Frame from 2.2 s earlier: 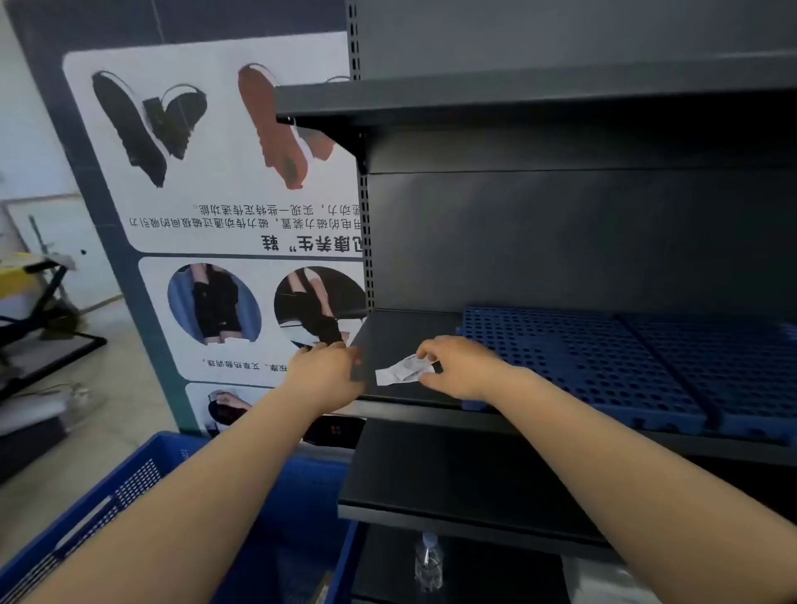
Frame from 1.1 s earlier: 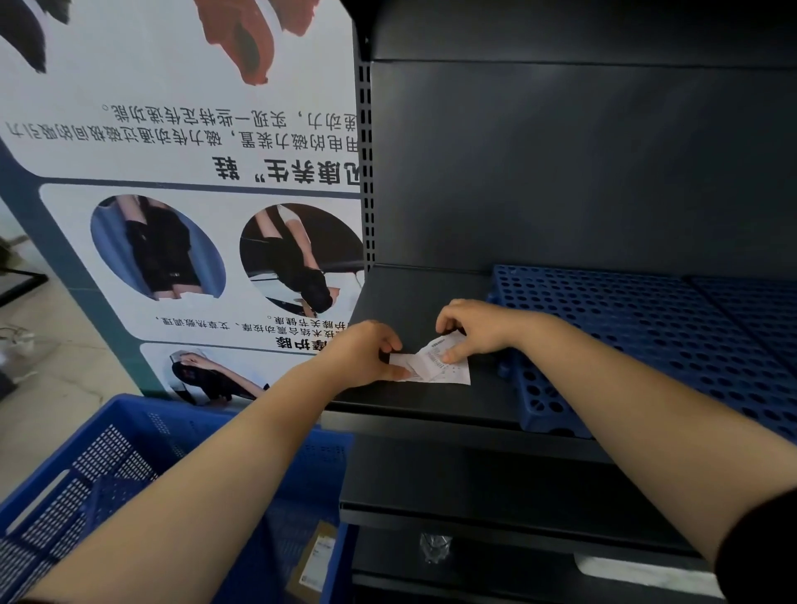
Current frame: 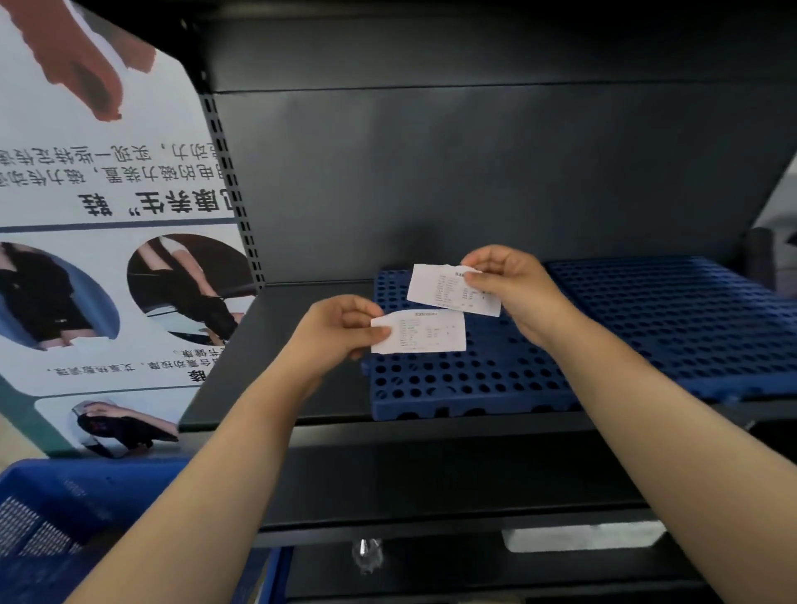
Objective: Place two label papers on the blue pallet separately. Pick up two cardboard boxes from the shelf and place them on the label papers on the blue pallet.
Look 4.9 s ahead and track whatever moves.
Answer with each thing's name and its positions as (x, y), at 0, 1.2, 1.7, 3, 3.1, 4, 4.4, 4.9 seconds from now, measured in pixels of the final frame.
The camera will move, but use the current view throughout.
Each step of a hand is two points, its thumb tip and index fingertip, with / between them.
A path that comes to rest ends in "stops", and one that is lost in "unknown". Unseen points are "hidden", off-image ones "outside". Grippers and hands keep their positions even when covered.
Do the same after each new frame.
white label paper: (418, 331) (509, 376) (510, 382) stops
white label paper: (453, 289) (599, 334) (668, 352) (789, 361) stops
left hand: (388, 333)/(383, 322) (494, 382)/(489, 360) (624, 332)/(613, 317) (776, 323)/(753, 316) outside/(788, 301) outside unknown
right hand: (462, 276)/(458, 267) (607, 315)/(603, 306) (660, 332)/(666, 320) outside outside unknown

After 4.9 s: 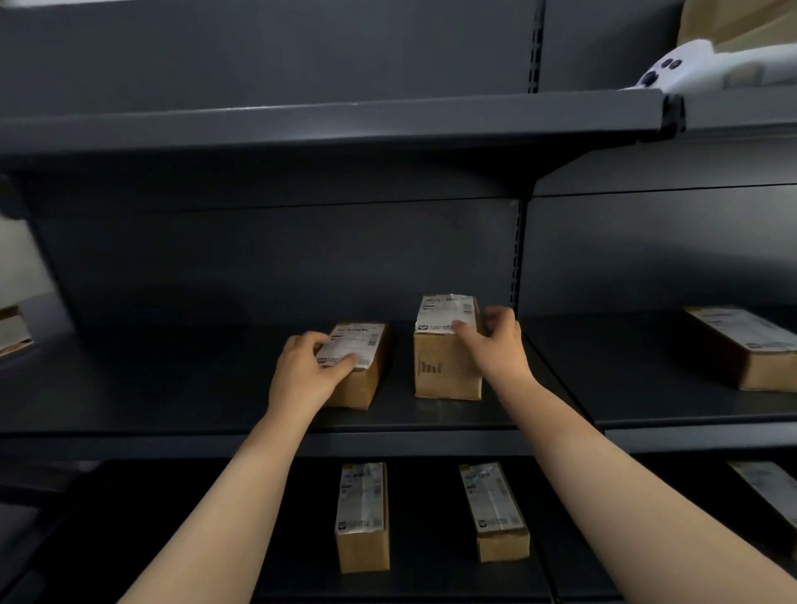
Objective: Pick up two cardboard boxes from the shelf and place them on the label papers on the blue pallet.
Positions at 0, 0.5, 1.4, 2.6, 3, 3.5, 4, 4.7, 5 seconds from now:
flat cardboard box with white label: (352, 362) (355, 355) (265, 365) hidden hidden hidden hidden hidden hidden
tall cardboard box with handwriting and white label: (448, 345) (428, 341) (344, 330) hidden hidden hidden hidden hidden hidden
left hand: (355, 353)/(330, 334) (350, 358)/(322, 346) (250, 398)/(224, 369) unknown
right hand: (452, 318)/(481, 308) (425, 332)/(453, 317) (354, 341)/(361, 300) unknown

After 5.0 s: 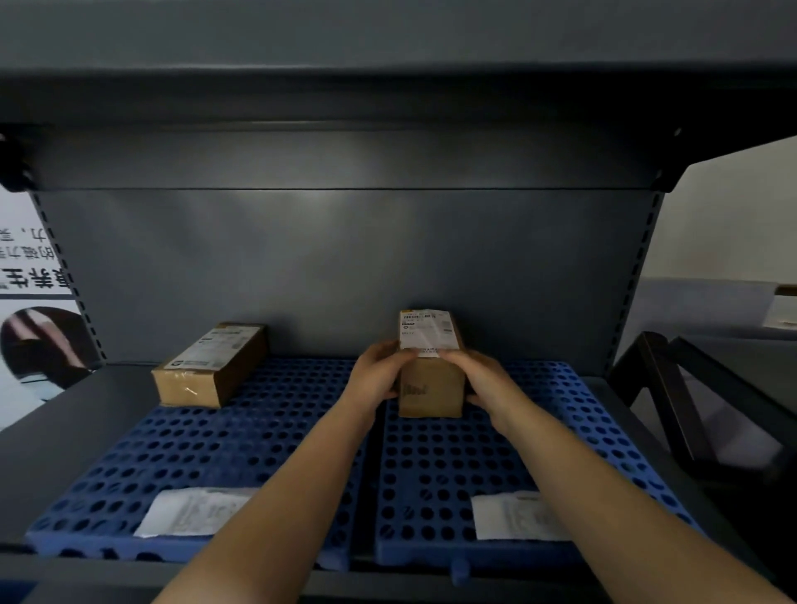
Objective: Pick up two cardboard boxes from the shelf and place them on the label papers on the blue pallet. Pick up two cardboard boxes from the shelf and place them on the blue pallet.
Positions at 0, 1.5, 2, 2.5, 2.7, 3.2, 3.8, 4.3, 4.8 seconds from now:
tall cardboard box with handwriting and white label: (430, 362) (439, 344) stops
left hand: (419, 346)/(407, 341) (458, 405)/(473, 346) unknown
right hand: (437, 346)/(434, 345) (494, 430)/(538, 383) unknown

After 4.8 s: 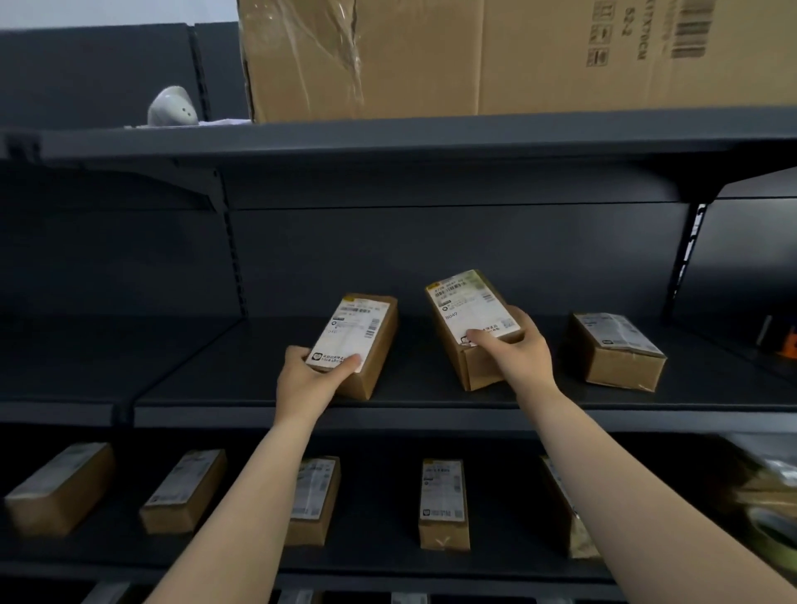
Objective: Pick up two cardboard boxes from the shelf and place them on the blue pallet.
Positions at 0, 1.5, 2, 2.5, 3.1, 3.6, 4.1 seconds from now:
flat cardboard box with white label: (354, 344) outside outside hidden hidden hidden hidden
tall cardboard box with yellow-stained label: (473, 328) (4, 374) outside outside hidden hidden hidden
left hand: (358, 354)/(322, 350) outside unknown
right hand: (468, 329)/(502, 303) outside/(37, 358) outside outside unknown

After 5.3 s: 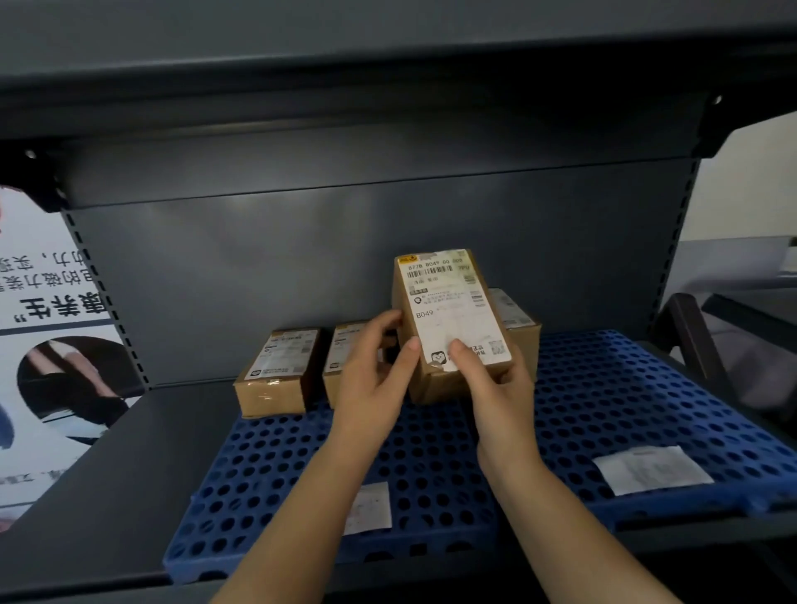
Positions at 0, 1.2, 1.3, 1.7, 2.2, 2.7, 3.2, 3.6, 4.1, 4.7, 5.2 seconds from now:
tall cardboard box with yellow-stained label: (450, 324) (560, 345) (555, 342) (546, 334) (559, 323) stops
left hand: (419, 335)/(409, 307) (607, 351)/(579, 334) (592, 354)/(571, 334) (581, 345)/(560, 322) (605, 329)/(597, 308) (690, 363)/(674, 321) outside unknown
right hand: (445, 346)/(470, 316) (630, 323)/(613, 329) (623, 320)/(607, 326) (605, 311)/(593, 318) (636, 305)/(633, 289) (748, 378)/(761, 342) outside unknown

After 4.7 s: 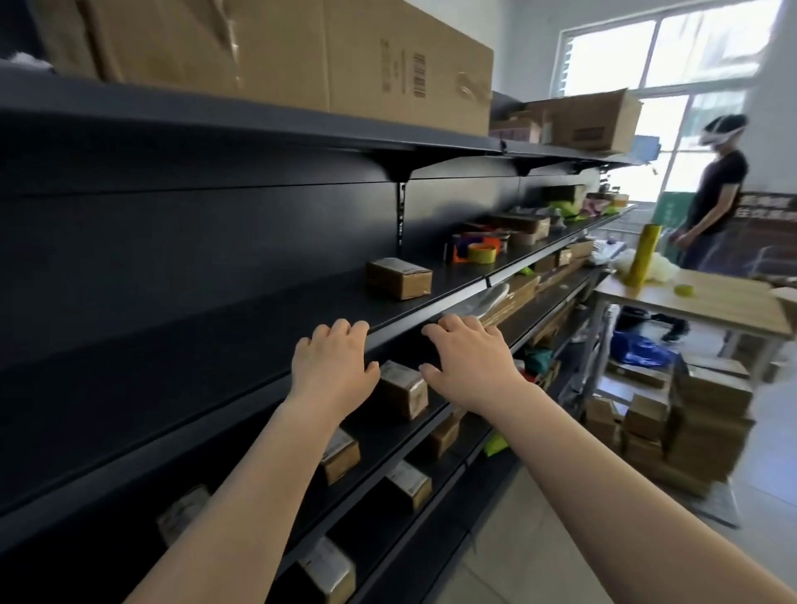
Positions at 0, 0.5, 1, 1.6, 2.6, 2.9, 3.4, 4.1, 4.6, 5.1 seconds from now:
small cardboard box with white label: (398, 278) (398, 278) (398, 278) (406, 273) (450, 366) (432, 367) (428, 380) (479, 441) outside hidden
small cardboard box with handwriting and white label: (402, 389) (402, 389) (402, 389) (402, 389) (402, 389) (404, 390) (407, 392) (520, 472) outside hidden
left hand: (381, 352)/(367, 315) (427, 307)/(415, 281) (426, 290)/(403, 274) (424, 270)/(409, 260) (438, 391)/(412, 399) (417, 383)/(394, 396) (427, 386)/(412, 391) (576, 448)/(536, 498) outside unknown
right hand: (416, 359)/(421, 322) (459, 311)/(459, 288) (456, 283)/(450, 267) (428, 252)/(420, 259) (470, 354)/(464, 353) (447, 354)/(445, 353) (448, 369)/(440, 365) (522, 413)/(491, 402) outside unknown

